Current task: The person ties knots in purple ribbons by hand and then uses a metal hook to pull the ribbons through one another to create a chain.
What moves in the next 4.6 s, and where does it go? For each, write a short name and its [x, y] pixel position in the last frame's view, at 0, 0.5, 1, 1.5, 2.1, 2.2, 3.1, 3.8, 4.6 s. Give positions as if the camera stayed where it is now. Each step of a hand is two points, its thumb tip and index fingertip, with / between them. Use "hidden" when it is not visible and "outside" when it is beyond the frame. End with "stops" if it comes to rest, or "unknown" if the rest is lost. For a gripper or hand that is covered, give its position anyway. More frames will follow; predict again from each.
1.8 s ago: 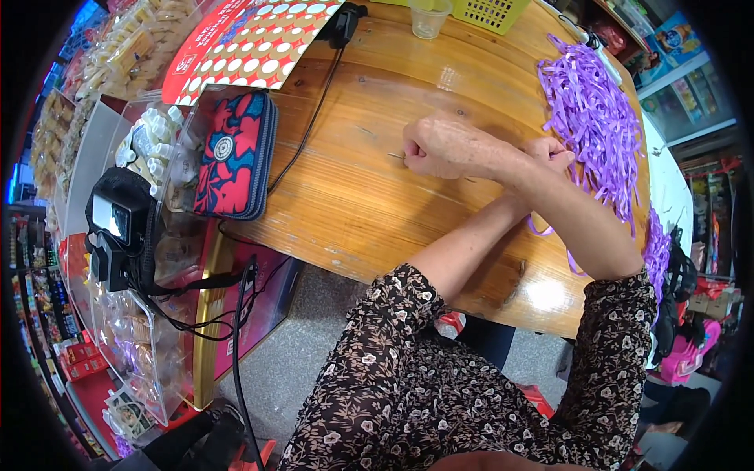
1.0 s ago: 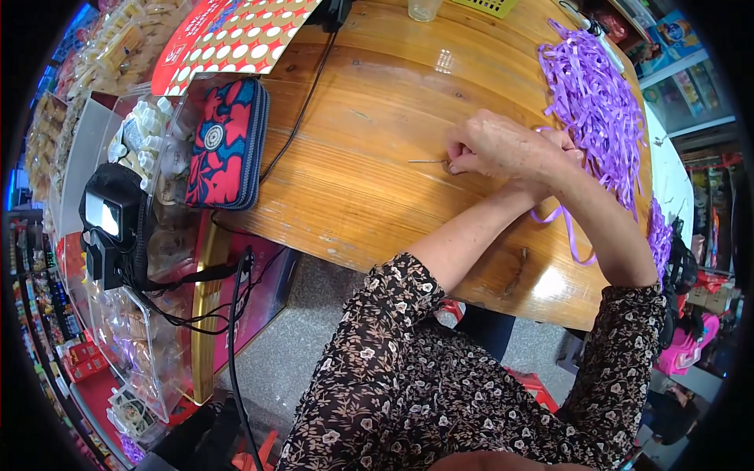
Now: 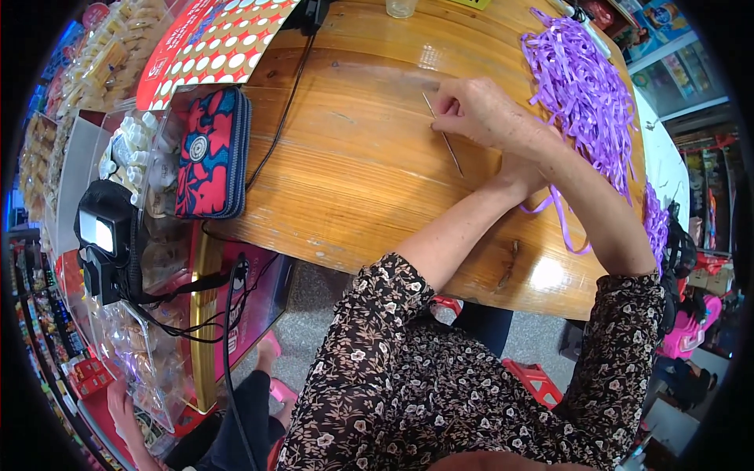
thin metal hook: [443, 133] [456, 141] [442, 126] [488, 255] [502, 320] [505, 320] [609, 197] [591, 164] [593, 168]
knotted purple ribbon: [551, 198] [546, 202] [558, 195] [548, 184] [537, 175] [542, 177] [545, 185] [543, 169] [545, 169]
left hand: [569, 157]/[558, 156] [558, 103]/[556, 110] [575, 92]/[566, 93] [524, 88]/[519, 92] [482, 78]/[480, 84] [484, 82]/[482, 88] [519, 125]/[523, 124] [528, 147]/[534, 140] [529, 151]/[535, 144]
right hand: [442, 119]/[447, 109] [544, 245]/[553, 243] [422, 202]/[431, 179] [453, 304]/[469, 260] [477, 317]/[474, 304] [479, 320]/[477, 306] [586, 200]/[589, 192] [576, 178]/[582, 169] [573, 180]/[582, 171]

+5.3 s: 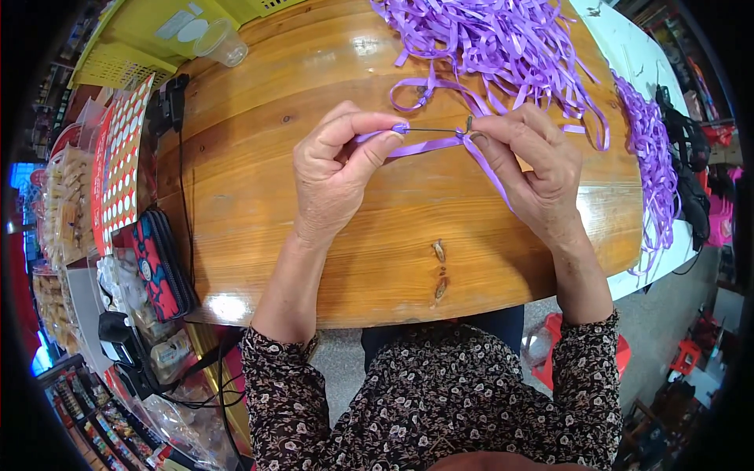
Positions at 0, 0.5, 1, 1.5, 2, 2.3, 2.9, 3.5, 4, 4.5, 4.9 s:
thin metal hook: [448, 131] [447, 132] [450, 130] [452, 129] [449, 135] [448, 140] [454, 145] [452, 140] [447, 145] [454, 141] [446, 148]
knotted purple ribbon: [424, 146] [422, 147] [422, 147] [422, 148] [427, 148] [433, 145] [440, 145] [435, 152] [432, 158] stops
left hand: [395, 135]/[398, 124] [394, 135]/[398, 124] [395, 135]/[399, 124] [393, 136]/[397, 125] [394, 141]/[397, 130] [397, 147]/[400, 135] [407, 153]/[411, 143] [401, 146]/[408, 139] [402, 148]/[412, 142] [401, 148]/[412, 142] [403, 154]/[412, 145]
right hand: [485, 138]/[481, 123] [486, 139]/[482, 124] [488, 138]/[485, 123] [492, 135]/[490, 120] [488, 144]/[485, 127] [491, 154]/[487, 137] [496, 159]/[488, 144] [497, 155]/[487, 136] [489, 162]/[476, 142] [492, 154]/[478, 136] [486, 167]/[471, 143]

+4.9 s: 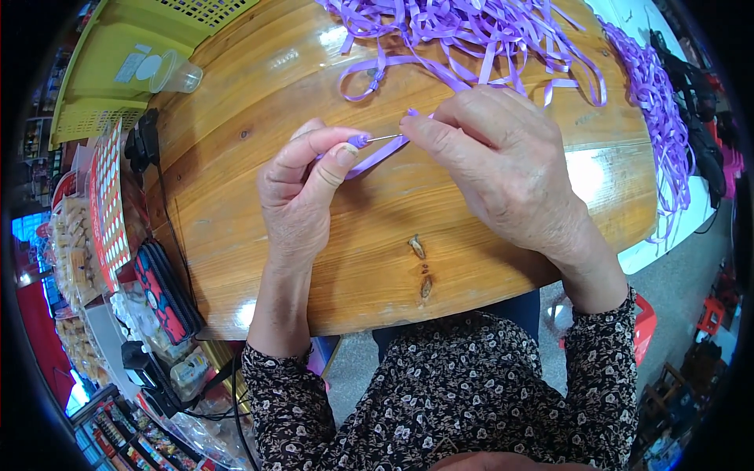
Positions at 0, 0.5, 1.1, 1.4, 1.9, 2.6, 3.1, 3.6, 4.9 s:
thin metal hook: [394, 135] [400, 129] [396, 135] [397, 134] [400, 124] [404, 193] [406, 226] stops
knotted purple ribbon: [382, 154] [384, 152] [383, 156] [383, 159] [391, 148] [373, 142] [366, 148] [375, 157] [392, 150]
left hand: [351, 151]/[358, 138] [343, 148]/[354, 138] [347, 152]/[356, 139] [344, 150]/[354, 137] [350, 147]/[358, 134] [290, 118]/[300, 106] [320, 119]/[326, 106] [346, 130]/[352, 117] [386, 160]/[384, 141]
right hand: [448, 148]/[422, 124] [456, 134]/[432, 116] [452, 146]/[425, 123] [453, 143]/[426, 119] [464, 121]/[441, 104] [425, 202]/[423, 194] [433, 145]/[436, 126] [426, 125]/[430, 119] [420, 152]/[408, 138]

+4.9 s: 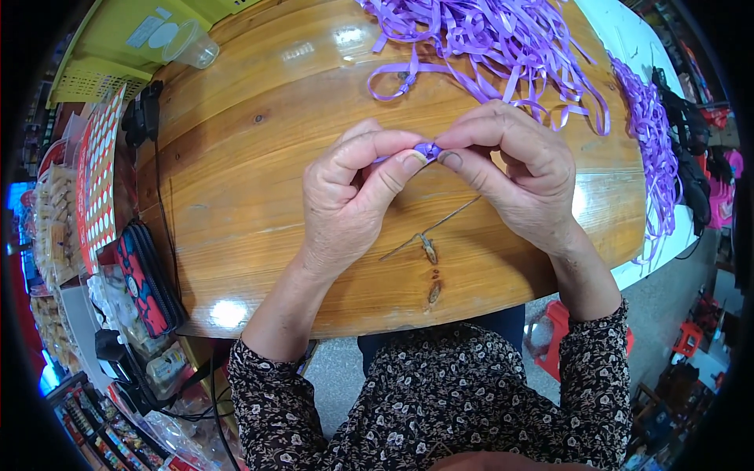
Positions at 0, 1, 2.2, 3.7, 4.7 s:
knotted purple ribbon: [426, 152] [434, 155] [411, 172] [386, 175] [440, 165]
left hand: [417, 161]/[419, 143] [417, 166]/[420, 150] [404, 168]/[410, 162] [364, 172]/[369, 162] [399, 152]/[410, 154]
right hand: [452, 158]/[447, 143] [462, 159]/[457, 146] [442, 171]/[436, 158] [423, 193]/[436, 185] [463, 165]/[462, 105]

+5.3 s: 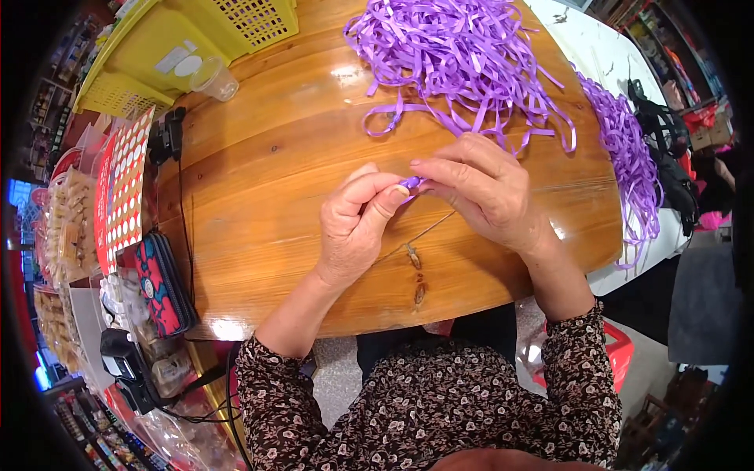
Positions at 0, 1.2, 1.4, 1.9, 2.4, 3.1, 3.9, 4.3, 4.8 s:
knotted purple ribbon: [411, 186] [413, 199] [404, 209] [418, 178] [410, 184] [413, 181] [408, 182] [415, 186] [389, 146]
left hand: [404, 190]/[405, 188] [401, 209]/[394, 209] [394, 218]/[388, 217] [392, 181]/[387, 183] [399, 189]/[398, 187] [400, 185]/[399, 175] [408, 193]/[405, 172] [415, 199]/[412, 179] [265, 144]/[274, 130]
right hand: [431, 190]/[423, 163] [409, 208]/[435, 210] [404, 219]/[425, 224] [434, 168]/[414, 171] [425, 191]/[419, 164] [438, 178]/[434, 164] [427, 180]/[417, 172] [428, 187]/[418, 181] [522, 96]/[505, 83]

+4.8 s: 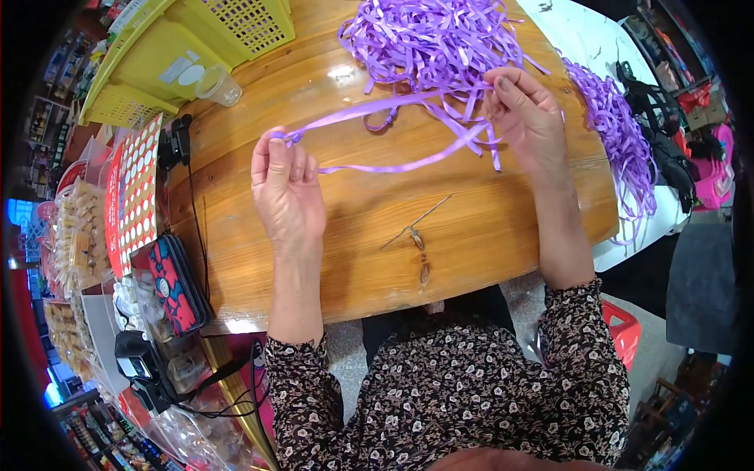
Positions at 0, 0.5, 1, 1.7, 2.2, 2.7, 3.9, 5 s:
knotted purple ribbon: [383, 135] [271, 166] [214, 202] [225, 187] stops
knotted purple ribbon: [384, 115] [384, 115] [384, 115] [384, 115] [384, 115] [385, 111] [424, 112] [443, 127]
left hand: [273, 143]/[280, 130] [152, 169]/[158, 159] [129, 166]/[125, 163] [224, 172]/[215, 169] [346, 109]/[344, 108] [332, 100]/[333, 102] [359, 103]/[363, 96] [425, 129]/[425, 129]
right hand: [502, 83]/[485, 73] [468, 90]/[457, 82] [463, 99]/[451, 95] [452, 104]/[443, 101] [471, 89]/[470, 81] [402, 106]/[398, 98] [469, 88]/[455, 88] [488, 99]/[476, 88]

